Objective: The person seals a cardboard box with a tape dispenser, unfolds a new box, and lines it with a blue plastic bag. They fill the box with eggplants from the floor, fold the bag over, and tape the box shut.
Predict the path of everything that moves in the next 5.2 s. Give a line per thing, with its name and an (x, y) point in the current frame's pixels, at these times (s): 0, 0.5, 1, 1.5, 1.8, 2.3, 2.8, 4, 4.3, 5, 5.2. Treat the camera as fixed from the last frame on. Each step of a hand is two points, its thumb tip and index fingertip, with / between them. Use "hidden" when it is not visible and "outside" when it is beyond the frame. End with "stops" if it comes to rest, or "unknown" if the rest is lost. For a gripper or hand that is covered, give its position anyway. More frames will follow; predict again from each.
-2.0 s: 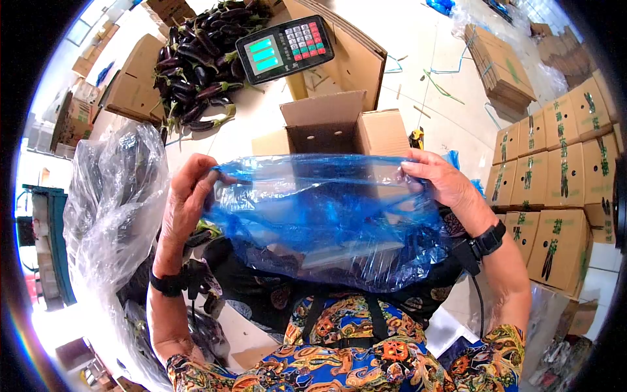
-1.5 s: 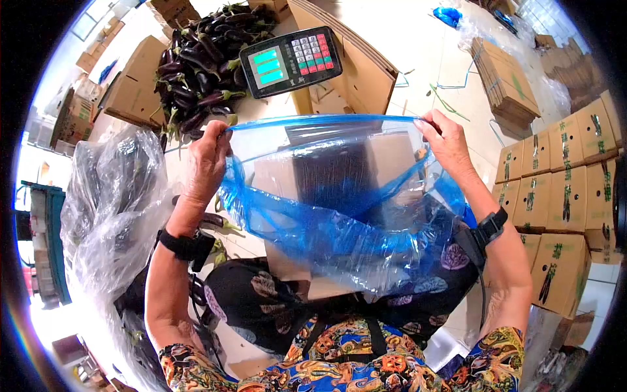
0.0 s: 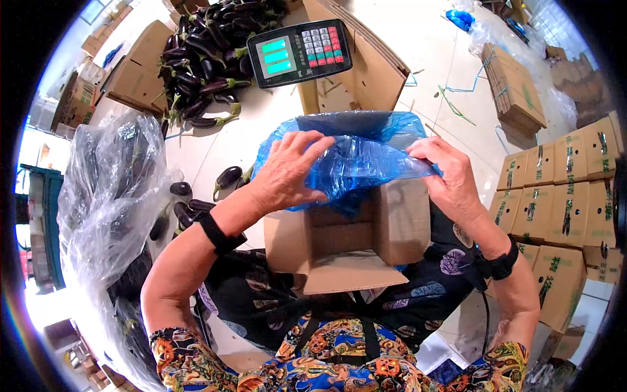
blue plastic bag: (348, 162) (349, 222) (350, 198) (338, 204) (342, 199) (335, 200) (340, 210) (352, 173) (335, 181) (313, 196) (313, 196)
open cardboard box: (345, 211) (345, 211) (345, 211) (345, 211) (345, 211) (327, 209) (327, 215) (348, 177) (331, 186) (316, 198) (316, 198)
plump purple eggplant: hidden hidden hidden hidden hidden hidden hidden (239, 301) (231, 301) (305, 225) (340, 221)
left hand: (316, 194)/(332, 140) (291, 330)/(294, 326) (330, 325)/(339, 315) (287, 311)/(292, 298) (268, 323)/(275, 301) (258, 239)/(262, 216) (281, 253)/(286, 248) (247, 312)/(233, 310) (232, 307)/(236, 302) (221, 262)/(225, 247) (284, 326)/(273, 309)
right hand: (425, 166)/(416, 156) (433, 290)/(433, 287) (432, 259)/(433, 258) (430, 258)/(431, 257) (440, 260)/(441, 258) (388, 220)/(398, 192) (398, 238)/(406, 221) (353, 230)/(356, 225) (347, 243)/(354, 237) (296, 194)/(302, 178) (329, 202)/(335, 200)

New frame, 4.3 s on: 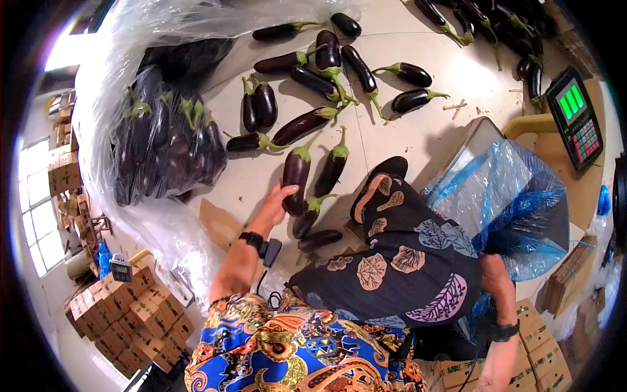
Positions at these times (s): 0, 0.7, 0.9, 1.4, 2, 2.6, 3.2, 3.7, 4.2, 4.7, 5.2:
plump purple eggplant: (296, 178) (532, 272) (489, 246) hidden hidden hidden hidden hidden hidden hidden hidden
reddish-purple eggplant: (319, 239) (319, 239) (319, 239) (306, 209) (318, 168) (341, 174) (373, 149) stops
dark purple eggplant: (331, 171) (331, 171) (331, 171) (331, 171) (331, 171) (331, 171) (330, 167) (462, 172) (503, 268) hidden hidden
left hand: (294, 187)/(297, 182) (411, 179)/(414, 160) (316, 243)/(323, 219) (308, 212)/(307, 206) (313, 173)/(325, 158) (344, 187)/(347, 159) (334, 166)/(324, 159) (466, 143)/(482, 146) (408, 165)/(412, 157) (315, 97)/(313, 91) (302, 67)/(304, 53)
right hand: (474, 264)/(478, 263) (560, 264)/(554, 240) (503, 230)/(498, 227) (475, 223)/(472, 218) (479, 230)/(474, 229) (476, 236)/(471, 232) (471, 237)/(467, 236) (544, 233)/(527, 196) (516, 249)/(515, 237) (472, 234)/(468, 232) (460, 243)/(460, 236)

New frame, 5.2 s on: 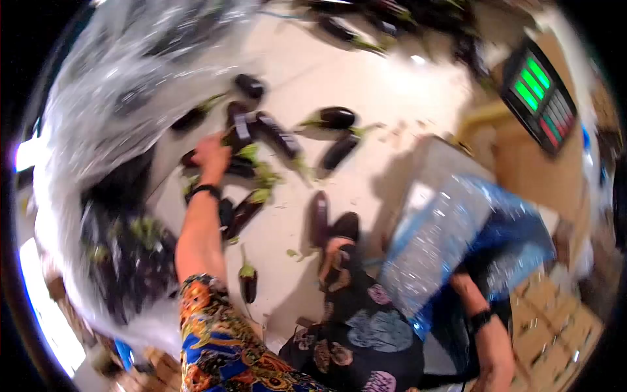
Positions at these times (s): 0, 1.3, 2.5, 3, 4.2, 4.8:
blackish eggplant: (238, 167) (238, 167) (256, 198) (482, 330) hidden hidden
large glossy eggplant: (238, 122) (238, 122) (238, 122) (238, 122) (310, 140) (512, 300)
left hand: (222, 151)/(219, 134) (331, 227)/(331, 217) (255, 215)/(243, 205) (440, 296)/(508, 290) (284, 171)/(301, 171) (476, 314)/(483, 280)
right hand: (439, 268)/(437, 259) (456, 271)/(459, 268) (455, 289)/(463, 274) (502, 354)/(480, 289) (468, 232)/(454, 225) (518, 285)/(498, 270)

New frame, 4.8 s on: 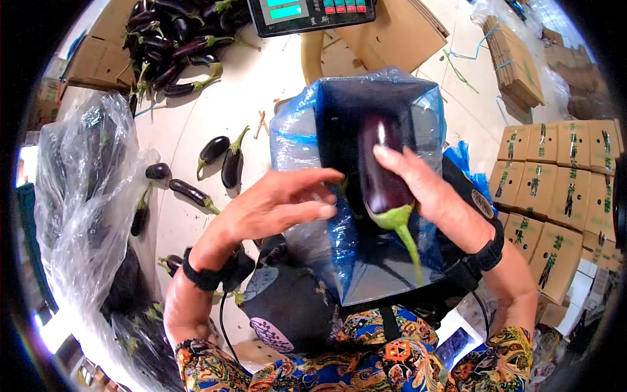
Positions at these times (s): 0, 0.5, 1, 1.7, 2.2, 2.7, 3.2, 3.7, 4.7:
large glossy eggplant: (384, 169) (366, 166) (338, 223) (386, 230) (377, 240) (362, 254) stops
dark purple eggplant: (139, 219) (139, 219) (139, 219) (138, 218) (154, 225) (197, 225) (209, 229) stops
short plump eggplant: (181, 269) (181, 269) (181, 269) (181, 269) (181, 269) (181, 269) (181, 269) (205, 257) hidden
left hand: (330, 212)/(335, 177) (242, 216)/(247, 209) (249, 232)/(250, 224) (142, 225)/(129, 218) (155, 231)/(144, 222) (200, 236)/(186, 228) (208, 285)/(198, 281) (207, 261)/(196, 249) (359, 147)/(378, 129)
right hand: (381, 150)/(369, 155) (359, 143)/(356, 153) (350, 226)/(351, 199) (368, 180)/(365, 179) (368, 200)/(370, 195) (359, 211)/(365, 201) (357, 215)/(386, 190) (382, 225)/(406, 207) (399, 232)/(410, 208)

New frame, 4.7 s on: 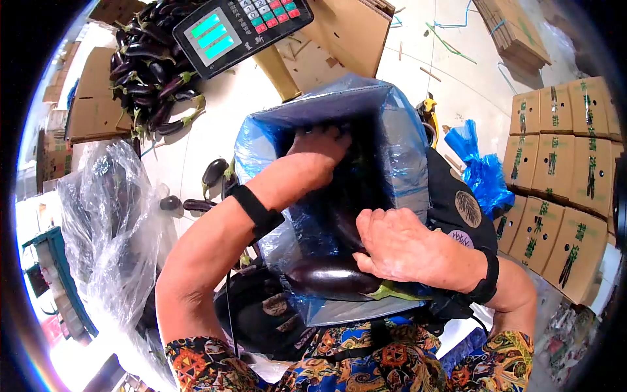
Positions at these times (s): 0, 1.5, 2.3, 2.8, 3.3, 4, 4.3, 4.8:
large glossy eggplant: (333, 277) (333, 277) (328, 266) (345, 164) (333, 154) hidden hidden hidden
left hand: (324, 164)/(343, 139) (277, 250)/(288, 213) (310, 186)/(311, 180) (308, 187)/(308, 185) (239, 218)/(236, 195) (237, 317)/(231, 324) (239, 315)/(234, 326) (232, 312)/(234, 310)
right hand: (358, 256)/(373, 228) (310, 201)/(331, 184) (329, 296)/(343, 243) (330, 178)/(359, 157) (323, 172)/(346, 148) (342, 171)/(353, 148) (347, 182)/(359, 162) (338, 200)/(346, 183)

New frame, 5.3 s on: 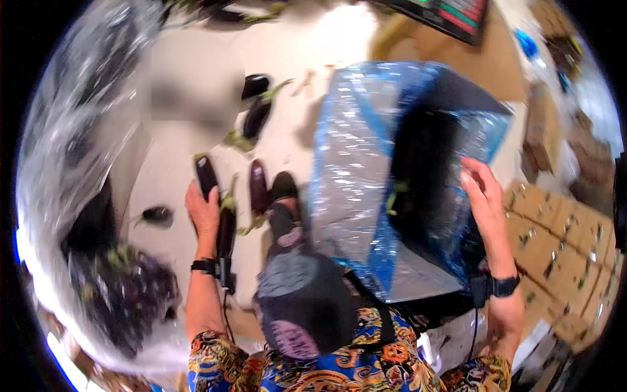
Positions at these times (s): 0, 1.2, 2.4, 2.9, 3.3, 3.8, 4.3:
long scarred eggplant: (226, 230) (228, 218) (231, 325) (363, 304) (422, 262) (430, 202) (432, 206)
small dark eggplant: (206, 176) (199, 224) hidden hidden hidden hidden hidden
left hand: (214, 191)/(192, 181) (231, 231)/(213, 217) (167, 385)/(305, 353) (303, 358)/(412, 280) (439, 263)/(425, 243) (430, 216)/(415, 170) (432, 209)/(420, 167)
right hand: (464, 177)/(465, 164) (469, 179)/(471, 171) (475, 185)/(480, 171) (480, 193)/(484, 179) (476, 190)/(484, 174) (462, 191)/(481, 164) (465, 193)/(483, 167)

